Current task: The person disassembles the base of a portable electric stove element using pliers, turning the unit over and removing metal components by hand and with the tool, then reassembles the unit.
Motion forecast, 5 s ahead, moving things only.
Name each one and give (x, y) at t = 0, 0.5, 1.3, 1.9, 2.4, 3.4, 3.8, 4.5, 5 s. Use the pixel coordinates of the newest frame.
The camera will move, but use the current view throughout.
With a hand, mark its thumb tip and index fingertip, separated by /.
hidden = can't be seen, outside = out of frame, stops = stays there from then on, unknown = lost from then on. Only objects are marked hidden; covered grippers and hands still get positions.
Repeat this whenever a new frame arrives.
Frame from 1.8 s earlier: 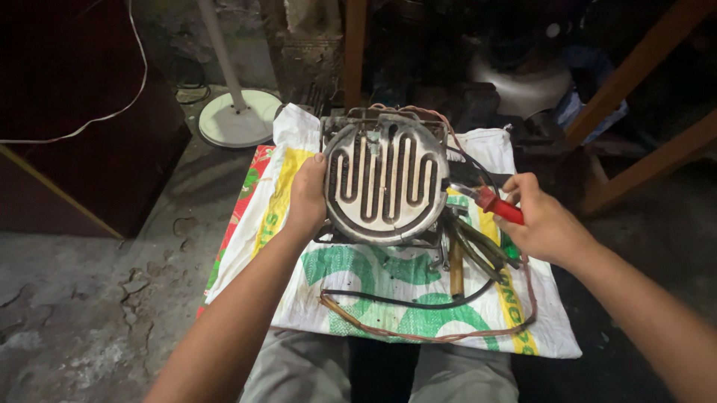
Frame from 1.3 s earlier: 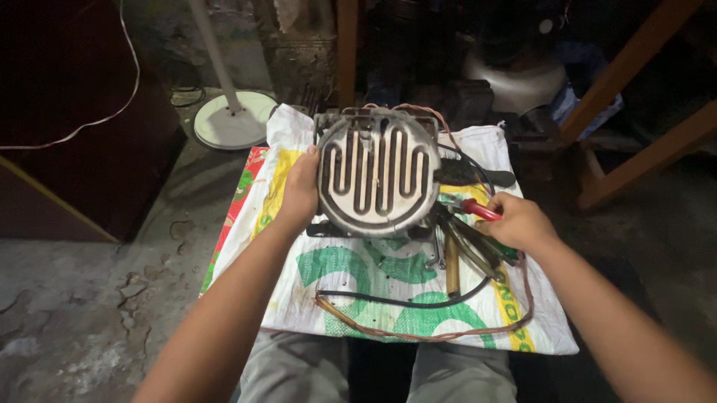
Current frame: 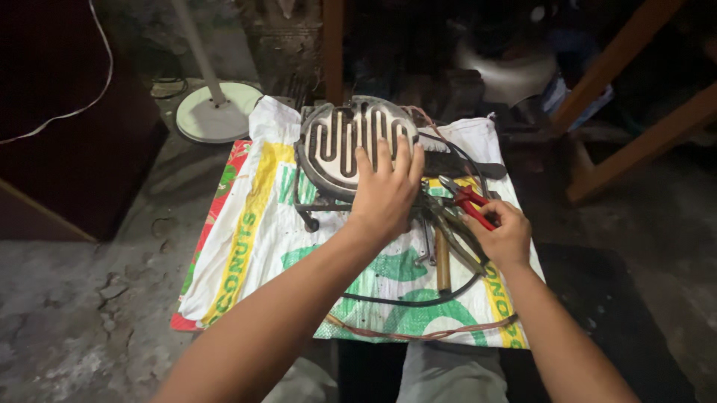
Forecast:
portable electric stove: (356, 154) (346, 144) (338, 169) (338, 166) (335, 168) (331, 166) (328, 165) (328, 149) (328, 149)
red-handled cutting pliers: (468, 201) (565, 205) (531, 200) (480, 204) (478, 208) (551, 191) stops
green-handled screwdriver: (494, 238) (494, 238) (494, 238) (494, 238) (494, 238) (525, 216) (553, 154) (404, 111) (407, 122)
left hand: (405, 206)/(418, 141) (365, 193)/(393, 128) (376, 219)/(377, 166) (383, 197)/(373, 140) (379, 201)/(373, 140) (385, 189)/(371, 142) (384, 150)/(370, 144) (402, 154)/(380, 154) (400, 149)/(383, 158)
right hand: (466, 219)/(483, 216) (465, 218)/(482, 216) (496, 202)/(509, 207) (494, 218)/(496, 205) (490, 226)/(504, 219) (529, 208)/(519, 206) (554, 148)/(520, 157) (420, 88)/(407, 83) (423, 109)/(420, 104)

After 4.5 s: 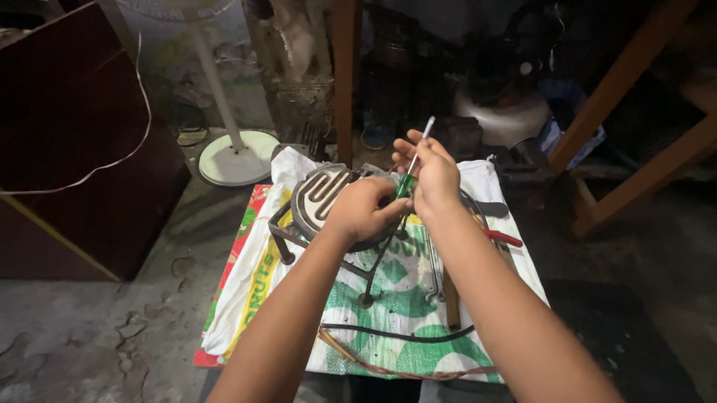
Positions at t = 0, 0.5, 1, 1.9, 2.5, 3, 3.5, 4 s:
green-handled screwdriver: (409, 175) (410, 181) (405, 182) hidden hidden (419, 196) (409, 188) (406, 186)
left hand: (409, 205)/(389, 204) (407, 200)/(392, 207) (407, 199)/(391, 204) (464, 200)/(462, 180) (539, 300)/(531, 289) (413, 207)/(429, 188) (398, 199)/(411, 181) (400, 199)/(412, 186)
right hand: (423, 143)/(411, 139) (427, 159)/(424, 154) (423, 148)/(414, 151) (465, 166)/(466, 163) (514, 160)/(508, 160) (489, 210)/(482, 203) (428, 200)/(425, 188) (417, 192)/(414, 187)

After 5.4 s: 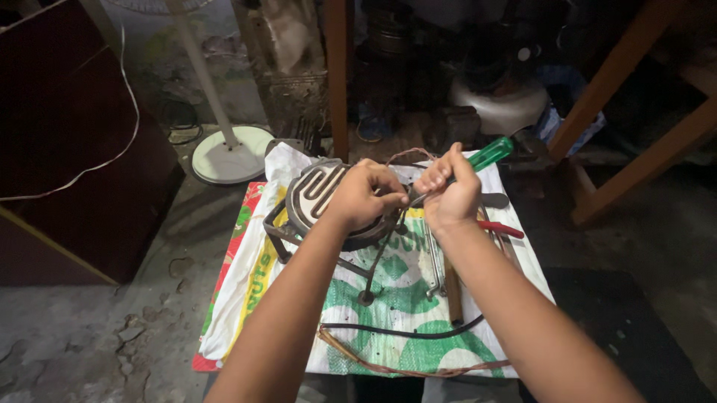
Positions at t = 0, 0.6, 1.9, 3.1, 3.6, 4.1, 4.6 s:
green-handled screwdriver: (468, 167) (462, 177) (437, 192) (432, 224) (458, 200) (448, 204) (442, 208)
left hand: (405, 204)/(401, 198) (401, 216)/(404, 206) (395, 214)/(400, 207) (399, 210)/(400, 204) (367, 170)/(370, 167) stops
right hand: (462, 143)/(450, 172) (453, 153)/(442, 183) (499, 129)/(475, 160) (482, 179)/(472, 200) (541, 152)/(516, 185) (531, 153)/(505, 189) (517, 159)/(492, 193)

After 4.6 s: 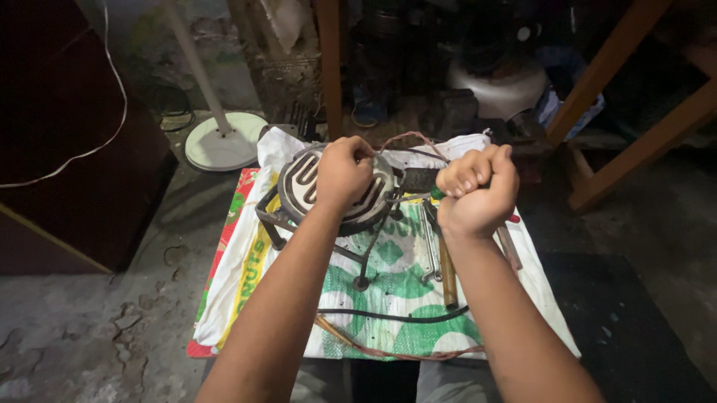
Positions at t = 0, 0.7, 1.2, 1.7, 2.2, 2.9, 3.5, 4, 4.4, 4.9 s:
green-handled screwdriver: (437, 194) (465, 206) (452, 194) (445, 177) (433, 183) (441, 185) (448, 182) (437, 179) (434, 181) (458, 198)
left hand: (368, 159)/(369, 155) (368, 160)/(371, 155) (367, 163)/(370, 158) (395, 175)/(379, 162) (391, 163)/(382, 151) (391, 164)/(382, 155) (391, 164)/(381, 153) (394, 163)/(363, 143) (388, 161)/(365, 147) (388, 161)/(365, 145)
right hand: (514, 143)/(489, 178) (545, 165)/(518, 191) (532, 159)/(508, 179) (530, 127)/(493, 156) (518, 131)/(474, 161) (525, 144)/(487, 167) (523, 138)/(497, 162) (502, 115)/(482, 152) (490, 114)/(477, 154) (502, 172)/(486, 190)

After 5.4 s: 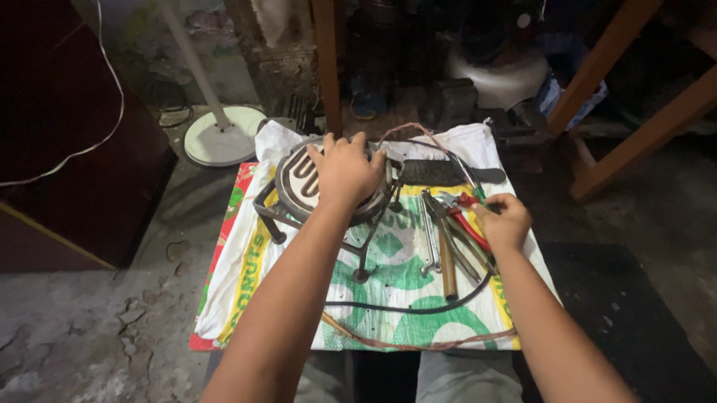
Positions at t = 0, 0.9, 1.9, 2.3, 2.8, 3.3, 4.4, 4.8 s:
portable electric stove: (329, 184) (334, 184) (329, 159) (328, 188) (311, 192) (347, 166) (348, 181) (345, 181)
green-handled screwdriver: (477, 191) (483, 196) (483, 195) (482, 192) (482, 195) (479, 194) (463, 207) (465, 220)
left hand: (380, 153)/(358, 140) (378, 215)/(380, 162) (307, 130)/(332, 88) (310, 162)/(321, 134) (290, 156)/(289, 145) (338, 140)/(344, 124) (333, 155)/(332, 134) (332, 157)/(331, 135)
right hand: (474, 205)/(487, 205) (473, 210)/(485, 210) (470, 209)/(481, 210) (472, 209)/(482, 209) (472, 210)/(482, 210) (471, 212)/(481, 211) (444, 233)/(465, 214) (471, 280)/(467, 224)

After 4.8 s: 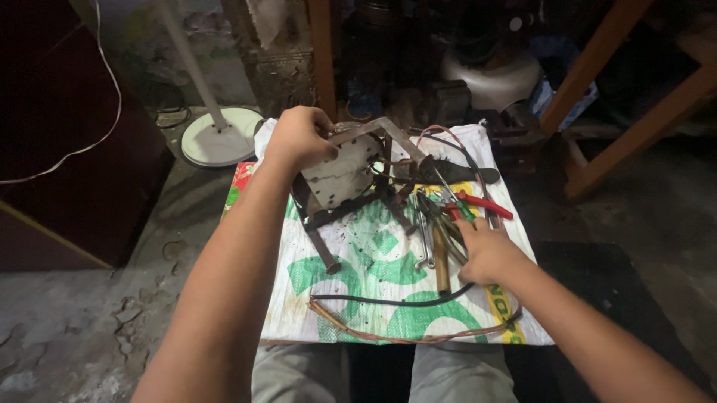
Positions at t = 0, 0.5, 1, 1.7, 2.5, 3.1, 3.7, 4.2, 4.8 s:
olive-handled combination pliers: (445, 227) (450, 224) (426, 245) (367, 198) (371, 192) (370, 188) (368, 195) stops
right hand: (465, 275)/(462, 220) (472, 244)/(464, 242) (445, 275)/(443, 258) (389, 246)/(370, 224) (398, 232)/(382, 214) (388, 230)/(381, 225) (388, 240)/(368, 219) (385, 242)/(363, 222) (388, 246)/(364, 221)

